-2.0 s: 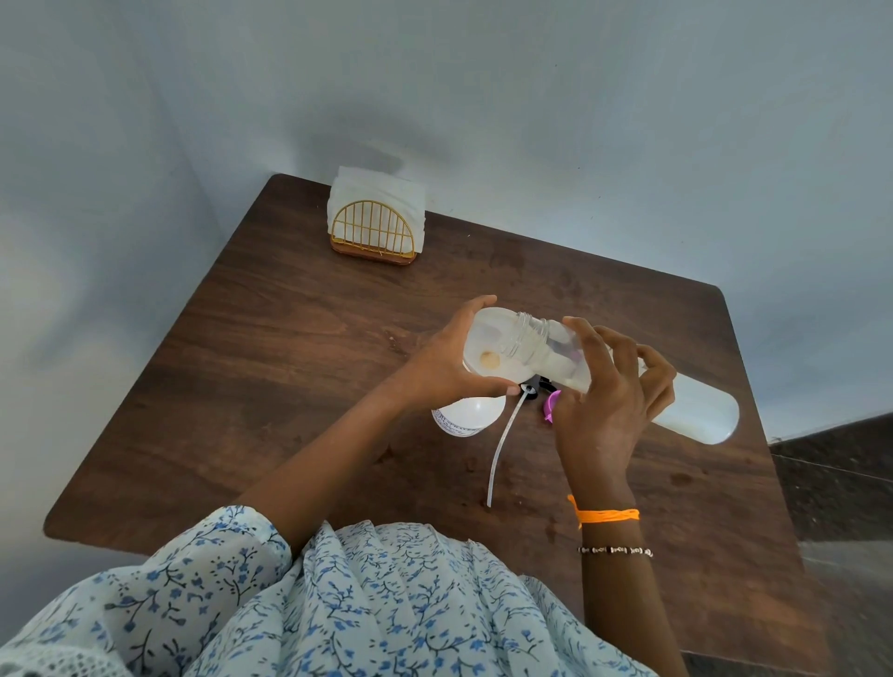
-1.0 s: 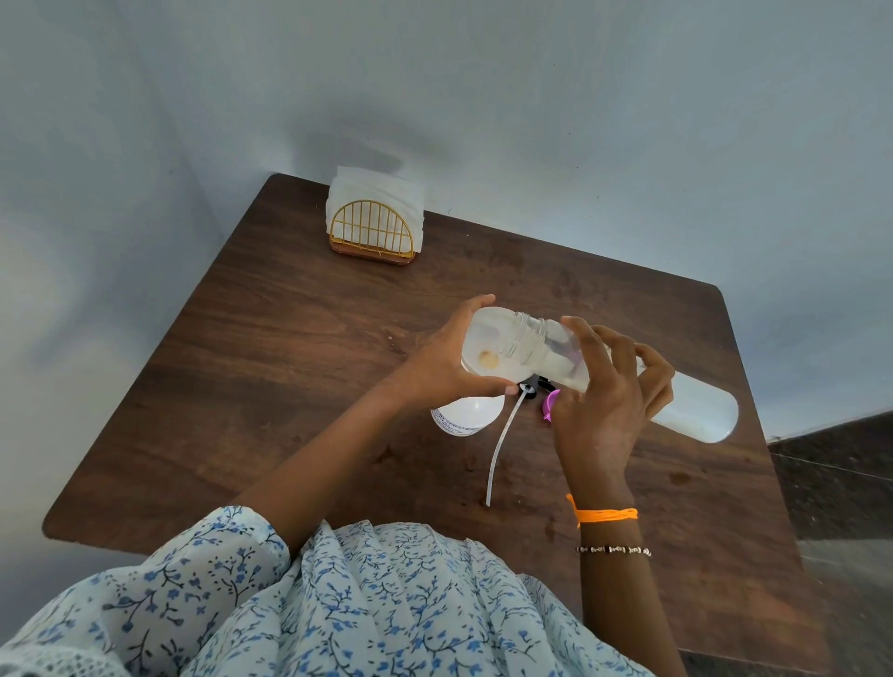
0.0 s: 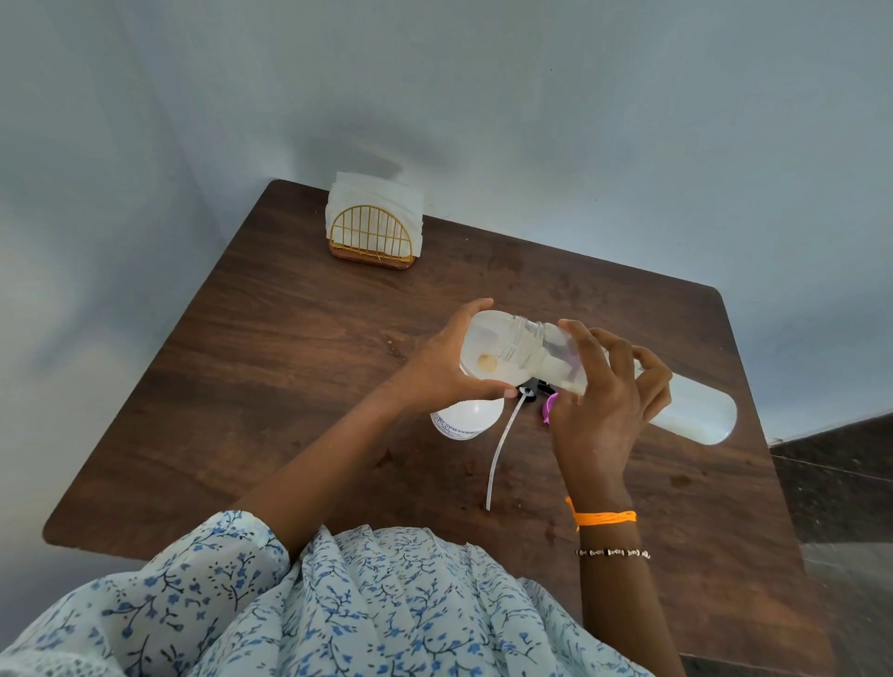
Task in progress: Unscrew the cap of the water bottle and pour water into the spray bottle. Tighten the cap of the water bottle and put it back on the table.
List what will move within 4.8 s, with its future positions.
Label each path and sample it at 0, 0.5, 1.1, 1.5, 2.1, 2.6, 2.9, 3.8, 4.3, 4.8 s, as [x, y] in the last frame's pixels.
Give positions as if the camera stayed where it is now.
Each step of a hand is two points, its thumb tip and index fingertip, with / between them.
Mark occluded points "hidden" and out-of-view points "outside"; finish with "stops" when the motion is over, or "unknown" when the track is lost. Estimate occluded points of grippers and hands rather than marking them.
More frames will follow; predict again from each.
clear water bottle: [618, 381] [618, 380] [616, 381] [610, 341] [589, 242] [554, 243] [549, 241] [536, 172] [530, 170] [537, 176]
purple bottle cap: [548, 409] [548, 409] [548, 409] [548, 409] [548, 409] [548, 409] [553, 413] [692, 85] outside outside
left hand: [515, 389]/[491, 299] [516, 389]/[490, 299] [518, 391]/[491, 299] [515, 387]/[491, 295] [576, 317]/[569, 251] [545, 316]/[535, 249] [543, 314]/[527, 246] [536, 235]/[513, 171] [529, 230]/[511, 157] [534, 230]/[510, 154]
right hand: [570, 392]/[571, 325] [568, 388]/[570, 325] [568, 388]/[574, 323] [567, 340]/[604, 295] [588, 207]/[595, 171] [567, 380]/[573, 358] [539, 422]/[560, 398] [726, 63]/[710, 28] outside [598, 12]/outside

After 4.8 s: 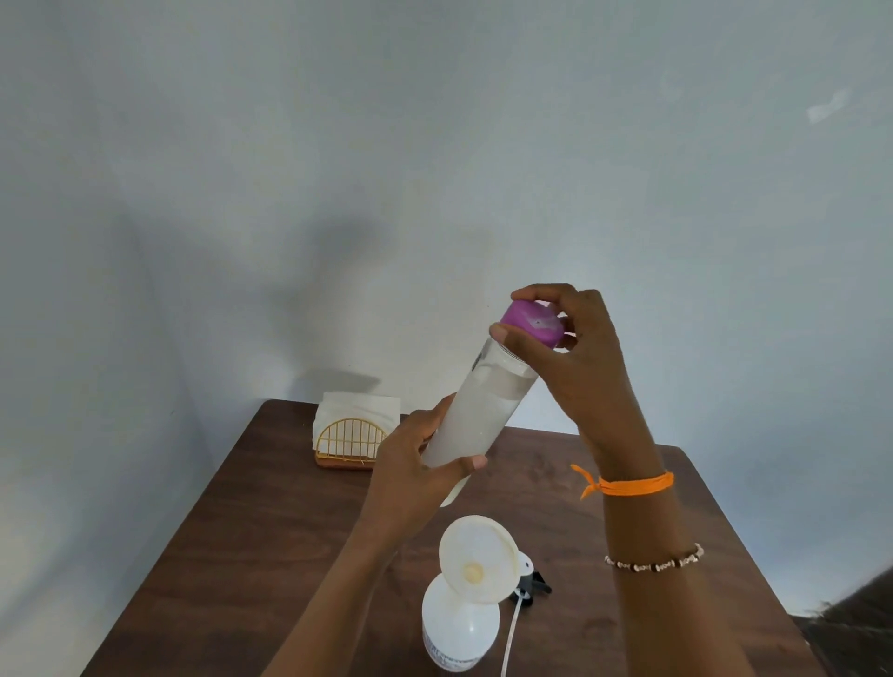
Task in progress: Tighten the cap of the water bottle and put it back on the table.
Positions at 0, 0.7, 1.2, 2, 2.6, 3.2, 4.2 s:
clear water bottle: [481, 409] [480, 411] [490, 418] [493, 421] [476, 413] [479, 411] [501, 439]
purple bottle cap: [533, 322] [509, 321] [521, 330] [540, 331] [506, 319] [503, 327] [530, 338]
left hand: [487, 450]/[458, 395] [490, 454]/[465, 399] [502, 463]/[478, 406] [504, 463]/[476, 409] [492, 451]/[460, 398] [493, 453]/[461, 401] [509, 482]/[500, 427]
right hand: [494, 327]/[511, 294] [524, 315]/[509, 282] [530, 327]/[521, 289] [519, 322]/[530, 303] [595, 313]/[567, 302] [554, 316]/[542, 296] [532, 326]/[512, 302]

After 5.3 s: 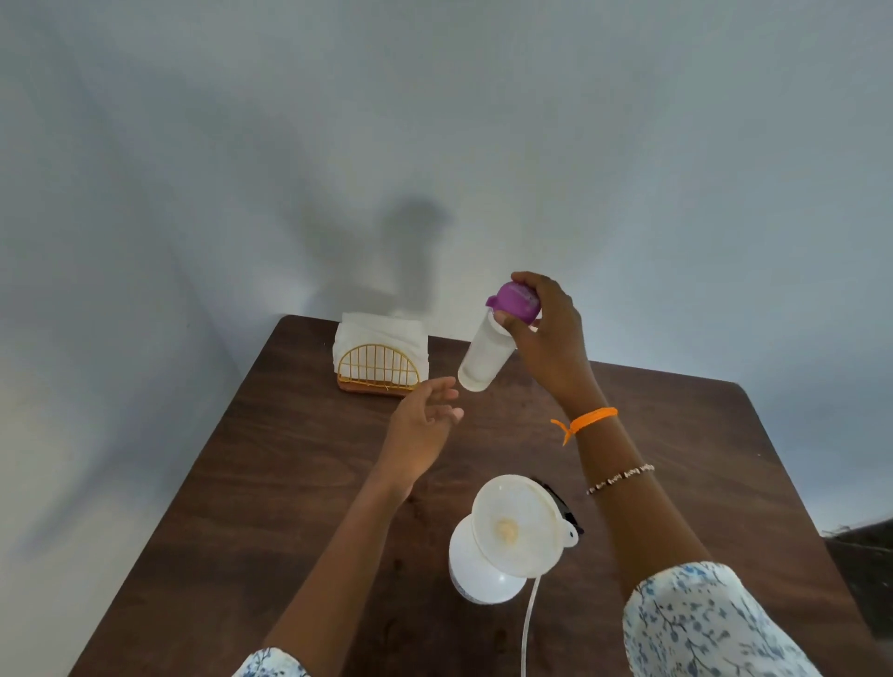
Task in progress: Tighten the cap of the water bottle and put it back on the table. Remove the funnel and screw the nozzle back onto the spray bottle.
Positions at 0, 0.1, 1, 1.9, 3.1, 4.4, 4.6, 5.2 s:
clear water bottle: [490, 346] [481, 348] [470, 339] stops
purple bottle cap: [515, 302] [503, 309] [479, 293] stops
white plastic funnel: [516, 526] [516, 526] [516, 526] [517, 525] [557, 526] [515, 376] stops
black spray nozzle with tube: [561, 508] [561, 508] [561, 508] [561, 508] [561, 508] [561, 508] [561, 508] [539, 504]
left hand: [460, 408]/[457, 375] [459, 413]/[457, 382] [462, 437]/[470, 414] [509, 550]/[509, 515] [516, 545]/[518, 511] [478, 439]/[488, 430] [477, 441]/[487, 433] [472, 502]/[497, 485]
right hand: [498, 316]/[512, 278] [490, 323]/[502, 288] [495, 324]/[491, 283] [544, 511]/[538, 497] [575, 511]/[560, 501] [538, 384]/[530, 371] [528, 377]/[530, 364] [553, 497]/[555, 491]

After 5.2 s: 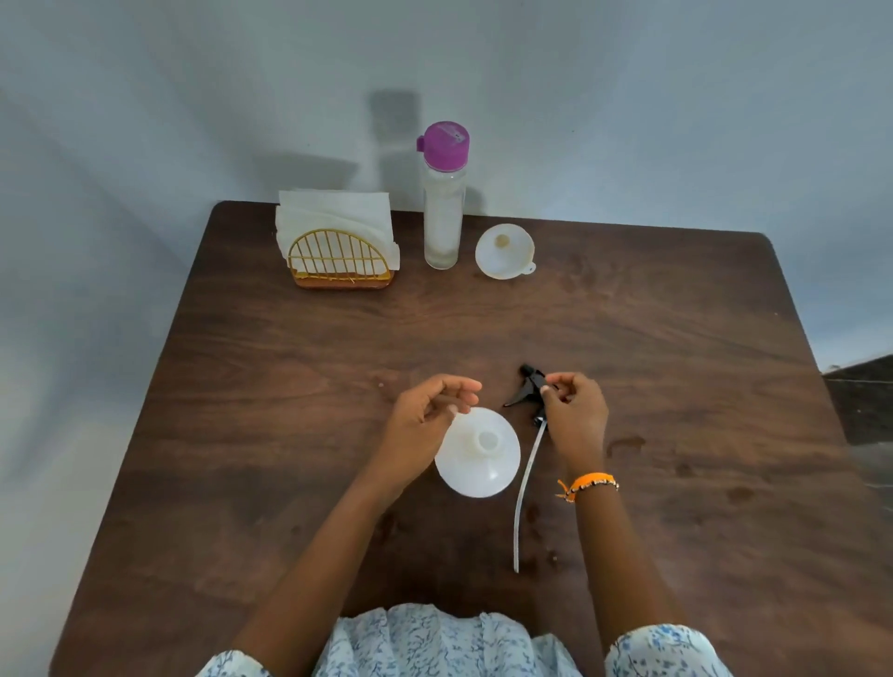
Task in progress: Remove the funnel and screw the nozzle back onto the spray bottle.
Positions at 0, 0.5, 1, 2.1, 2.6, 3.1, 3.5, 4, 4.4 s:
black spray nozzle with tube: [533, 389] [528, 391] [628, 305] [493, 386] [483, 404] [486, 402] [491, 403] [501, 414] [501, 409]
left hand: [454, 406]/[480, 388] [489, 461]/[502, 433] [502, 462]/[505, 431] [498, 460]/[496, 431] [491, 455]/[486, 422] [489, 458]/[488, 433] [488, 460]/[486, 423] [479, 456]/[492, 414] [485, 455]/[489, 409]
right hand: [547, 386]/[548, 380] [533, 404]/[564, 408] [617, 357]/[607, 344] [491, 432]/[489, 405] [485, 445]/[480, 424] [484, 444]/[489, 420] [476, 452]/[489, 432] [451, 447]/[503, 440] [492, 447]/[485, 425]

